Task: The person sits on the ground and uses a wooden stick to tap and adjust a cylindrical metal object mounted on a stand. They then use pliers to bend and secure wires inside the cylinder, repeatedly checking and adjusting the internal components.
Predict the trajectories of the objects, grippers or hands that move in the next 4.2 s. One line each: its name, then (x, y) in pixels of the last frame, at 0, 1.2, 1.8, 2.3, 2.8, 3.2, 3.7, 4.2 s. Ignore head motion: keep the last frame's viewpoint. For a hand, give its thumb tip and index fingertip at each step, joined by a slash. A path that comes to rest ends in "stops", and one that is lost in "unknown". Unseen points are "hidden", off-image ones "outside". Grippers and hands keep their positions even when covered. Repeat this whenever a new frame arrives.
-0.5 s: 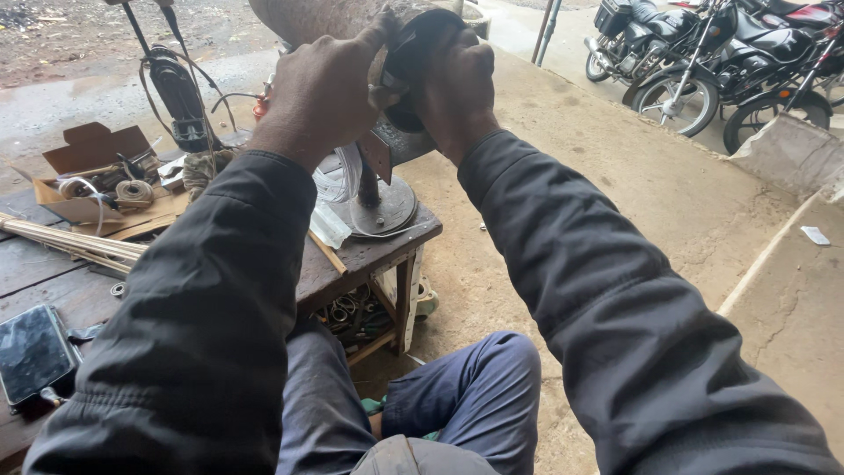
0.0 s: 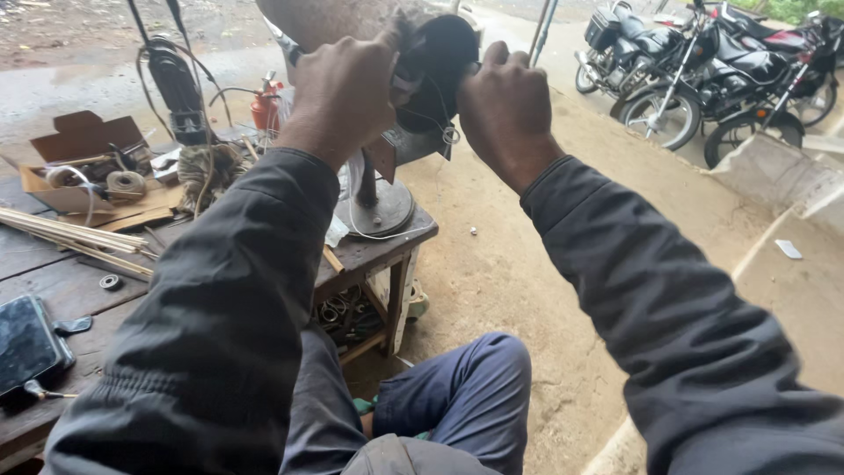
dark-handled pliers: hidden (470, 326) (389, 248) (414, 258) (374, 229) (384, 224) (412, 339) (400, 331)
folded white insulation sheet: hidden (384, 310) (330, 213) (329, 226) (314, 206) (313, 197) (310, 183) hidden
right hand: (474, 81)/(482, 80) (475, 354)/(483, 346) (380, 261)/(390, 268) (409, 273)/(427, 283) (371, 246)/(378, 229) (368, 232)/(372, 219) (401, 340)/(405, 330) (385, 329)/(391, 323)

